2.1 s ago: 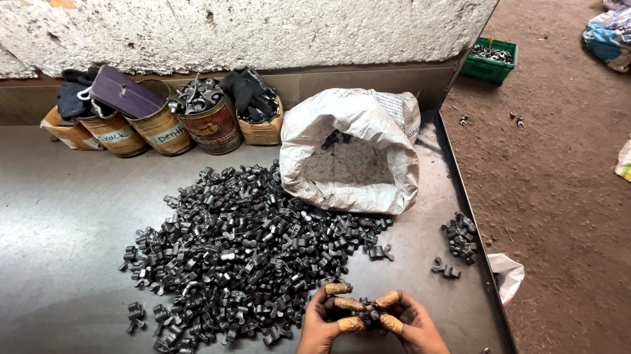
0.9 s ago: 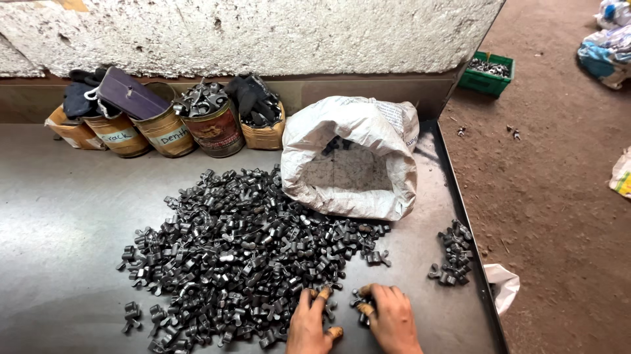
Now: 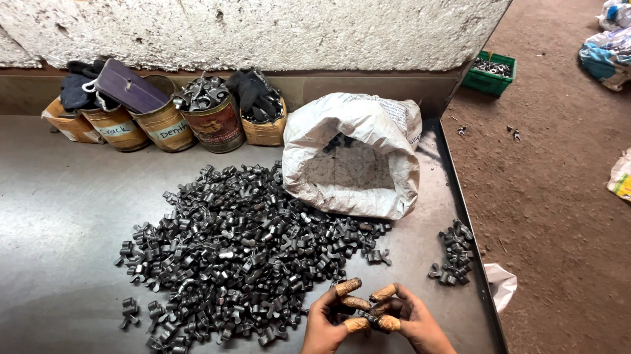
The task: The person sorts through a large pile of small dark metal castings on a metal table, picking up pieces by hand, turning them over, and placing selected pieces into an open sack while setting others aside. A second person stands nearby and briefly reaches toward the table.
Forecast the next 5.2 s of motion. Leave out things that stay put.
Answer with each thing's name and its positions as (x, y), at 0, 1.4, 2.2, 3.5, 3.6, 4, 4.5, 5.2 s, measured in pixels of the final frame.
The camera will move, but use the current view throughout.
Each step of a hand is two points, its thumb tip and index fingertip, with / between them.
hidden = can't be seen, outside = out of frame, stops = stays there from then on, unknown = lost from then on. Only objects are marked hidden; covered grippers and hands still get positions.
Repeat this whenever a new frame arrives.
dark forked metal castings: (370, 317) (380, 276) (373, 315) (338, 268) hidden hidden hidden hidden
dark forked metal castings: hidden hidden hidden (371, 319) (373, 317) (374, 323) (371, 324) (473, 330)
left hand: (364, 321)/(357, 285) (360, 333)/(347, 297) (364, 327)/(358, 311) (348, 279)/(346, 266) (340, 255)/(336, 234) (355, 316)/(350, 292) (353, 318)/(352, 314) (338, 320)/(329, 281)
right hand: (384, 321)/(379, 294) (374, 287)/(380, 263) (389, 318)/(384, 300) (380, 321)/(386, 306) (372, 330)/(380, 302) (371, 335)/(374, 314) (378, 341)/(379, 307) (464, 335)/(472, 317)

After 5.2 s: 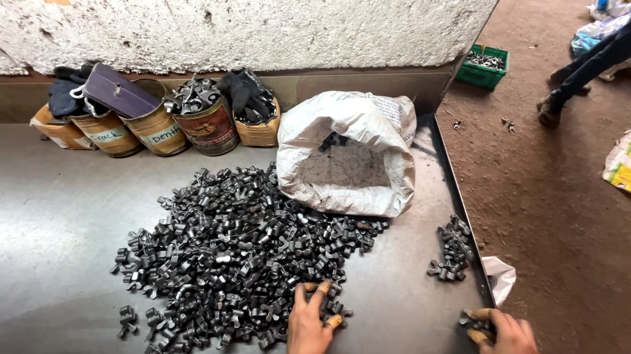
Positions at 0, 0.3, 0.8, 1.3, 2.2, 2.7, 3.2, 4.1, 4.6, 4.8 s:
dark forked metal castings: hidden hidden (361, 292) (366, 306) (365, 307) (355, 314) hidden hidden hidden hidden
left hand: (339, 320)/(328, 281) (342, 321)/(332, 299) (341, 329)/(333, 311) (361, 308)/(358, 286) (367, 320)/(350, 298) (367, 323)/(362, 312) (340, 250)/(335, 230) (347, 312)/(342, 306) (342, 307)/(346, 304) (342, 307)/(347, 304)
right hand: (464, 330)/(472, 312) (378, 306)/(386, 289) (356, 304)/(364, 277) (382, 313)/(378, 287) (389, 316)/(380, 298) (387, 320)/(379, 295) (351, 321)/(351, 293) (373, 322)/(373, 291) (372, 312)/(370, 293) (376, 312)/(373, 295)

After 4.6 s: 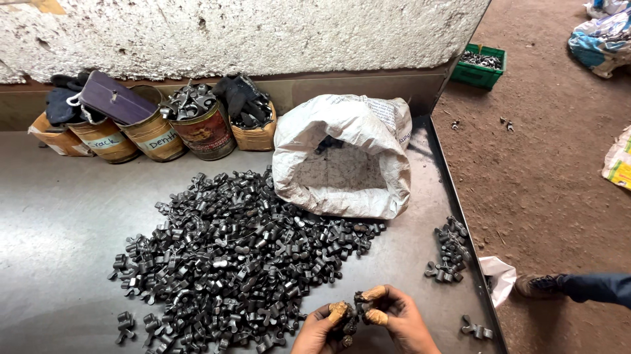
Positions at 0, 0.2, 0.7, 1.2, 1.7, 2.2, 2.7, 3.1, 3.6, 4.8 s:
dark forked metal castings: (356, 311) (358, 311) (359, 317) (378, 318) (375, 328) (460, 279) hidden hidden hidden hidden
handful of dark metal castings: hidden hidden hidden hidden hidden (356, 236) (361, 236) (366, 264) (355, 295) (349, 299)
dark forked metal castings: hidden hidden hidden hidden hidden hidden hidden hidden (384, 313) (368, 321)
left hand: (341, 310)/(345, 306) (341, 310)/(346, 307) (338, 303)/(349, 310) (364, 331)/(353, 303) (375, 339)/(370, 318) (346, 305)/(327, 271) (360, 261)/(357, 218) (350, 280)/(357, 253) (363, 326)/(355, 281) (359, 330)/(347, 306)
right hand: (371, 314)/(368, 295) (375, 314)/(372, 297) (378, 319)/(378, 303) (387, 310)/(370, 307) (374, 326)/(363, 324) (441, 279)/(449, 267) (382, 244)/(374, 228) (381, 269)/(380, 252) (389, 326)/(386, 290) (382, 336)/(381, 309)

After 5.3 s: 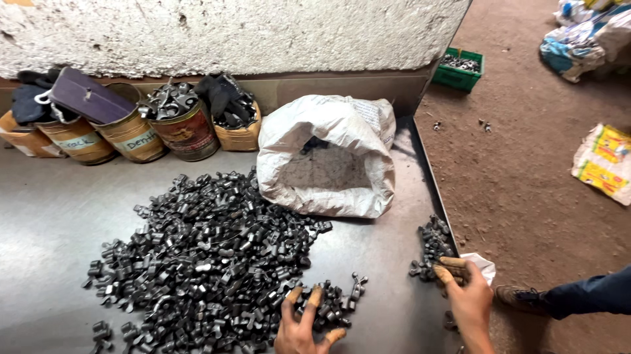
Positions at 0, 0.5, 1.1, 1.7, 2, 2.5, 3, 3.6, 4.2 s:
handful of dark metal castings: (335, 303) (334, 298) (335, 283) stops
dark forked metal castings: hidden hidden (369, 310) (354, 326) (356, 320) (359, 327) (350, 318) (355, 318) hidden
left hand: (341, 336)/(319, 289) (333, 326)/(313, 284) (337, 310)/(318, 275) (347, 330)/(331, 289) (351, 331)/(331, 292) (361, 332)/(353, 309) (339, 326)/(328, 305) (342, 323)/(337, 312) (332, 241)/(326, 220)
right hand: (434, 270)/(441, 261) (363, 311)/(358, 290) (369, 321)/(376, 297) (367, 331)/(362, 302) (365, 331)/(363, 307) (352, 337)/(342, 308) (362, 329)/(365, 308) (367, 316)/(362, 306) (351, 306)/(360, 276)

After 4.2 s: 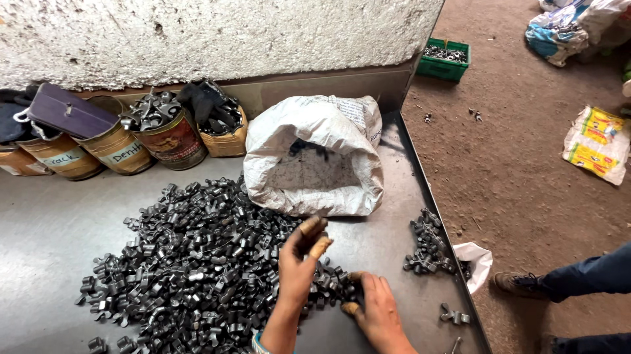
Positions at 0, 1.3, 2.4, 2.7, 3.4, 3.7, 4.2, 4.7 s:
dark forked metal castings: (354, 291) (351, 318) hidden hidden hidden hidden hidden hidden
dark forked metal castings: hidden hidden (336, 284) (361, 307) (365, 324) (360, 328) (348, 321) (359, 313)
left hand: (325, 242)/(318, 221) (350, 333)/(342, 309) (327, 289)/(317, 270) (331, 313)/(324, 292) (354, 332)/(345, 310) (344, 329)/(341, 320) (333, 324)/(338, 318) (341, 325)/(350, 319)
right hand: (349, 305)/(356, 274) (373, 309)/(359, 303) (359, 298)/(349, 269) (369, 329)/(363, 284) (367, 331)/(378, 292) (361, 343)/(364, 299) (364, 329)/(362, 307) (373, 304)/(364, 301)

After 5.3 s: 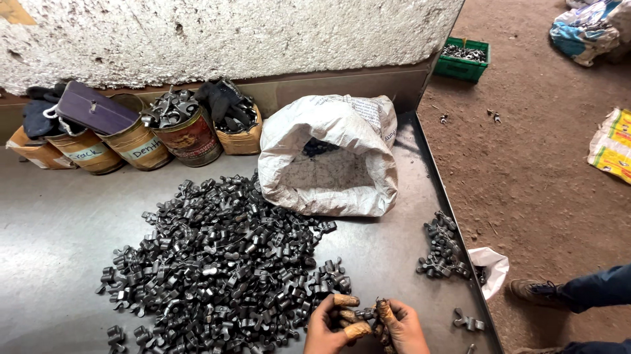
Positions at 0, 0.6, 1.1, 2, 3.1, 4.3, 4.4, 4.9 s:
dark forked metal castings: hidden (342, 284) (347, 294) (363, 312) (335, 260) hidden hidden hidden
dark forked metal castings: hidden hidden hidden hidden (371, 292) (360, 323) stops
left hand: (364, 327)/(356, 305) (326, 257)/(320, 239) (333, 311)/(320, 284) (354, 325)/(348, 311) (334, 271)/(327, 259) (364, 333)/(350, 292) (366, 335)/(358, 297) (354, 325)/(342, 292)
right hand: (382, 306)/(374, 310) (342, 295)/(343, 267) (363, 306)/(364, 289) (382, 318)/(377, 298) (363, 304)/(361, 286) (374, 331)/(366, 309) (372, 328)/(360, 306) (370, 328)/(357, 309)

